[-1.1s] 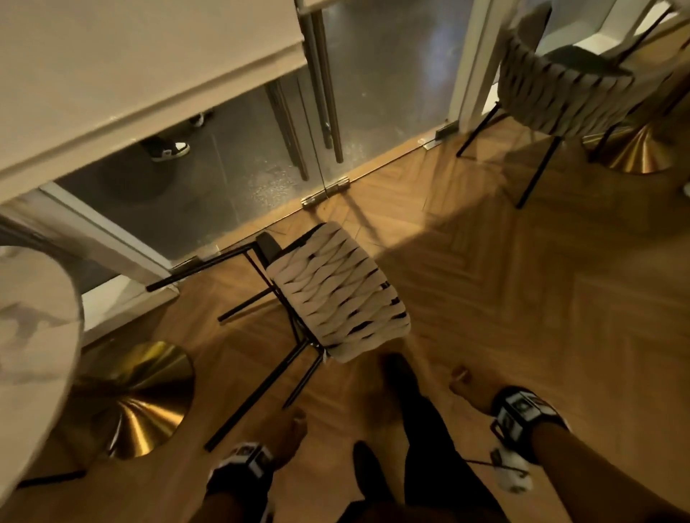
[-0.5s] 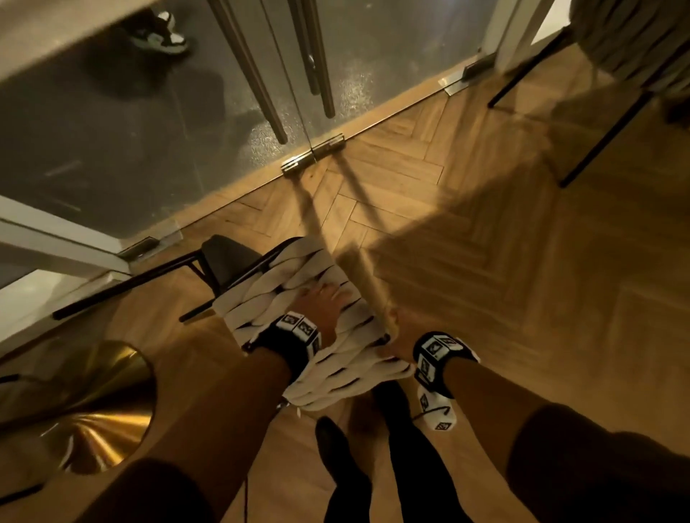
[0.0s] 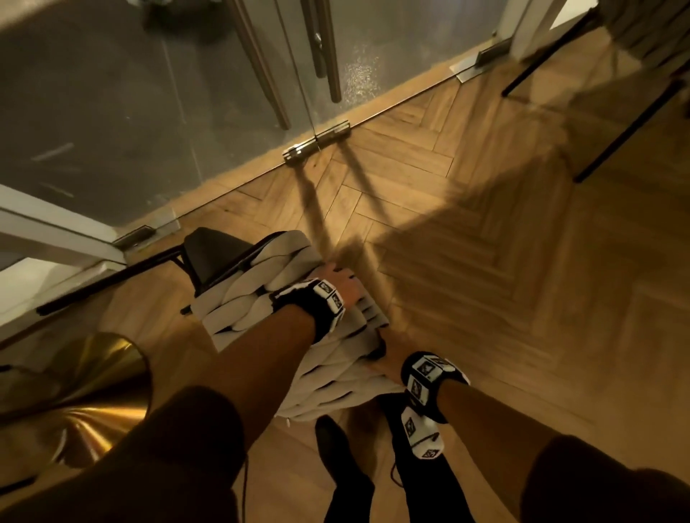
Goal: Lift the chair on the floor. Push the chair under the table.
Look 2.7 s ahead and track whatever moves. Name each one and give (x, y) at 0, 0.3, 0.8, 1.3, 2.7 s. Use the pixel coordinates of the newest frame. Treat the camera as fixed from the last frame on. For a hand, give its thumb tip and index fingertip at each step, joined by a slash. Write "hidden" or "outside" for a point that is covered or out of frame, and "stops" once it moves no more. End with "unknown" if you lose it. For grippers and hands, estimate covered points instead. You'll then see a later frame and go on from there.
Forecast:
woven-back chair with black legs: (282, 324) (268, 337) (237, 362) (176, 417) (228, 415)
left hand: (335, 322)/(352, 296) (285, 351)/(311, 301) (214, 377)/(242, 325) (61, 466)/(84, 456) outside
right hand: (356, 364)/(371, 338) (398, 345)/(410, 346) (359, 386)/(360, 383) (278, 464)/(283, 454) (347, 466)/(374, 423)

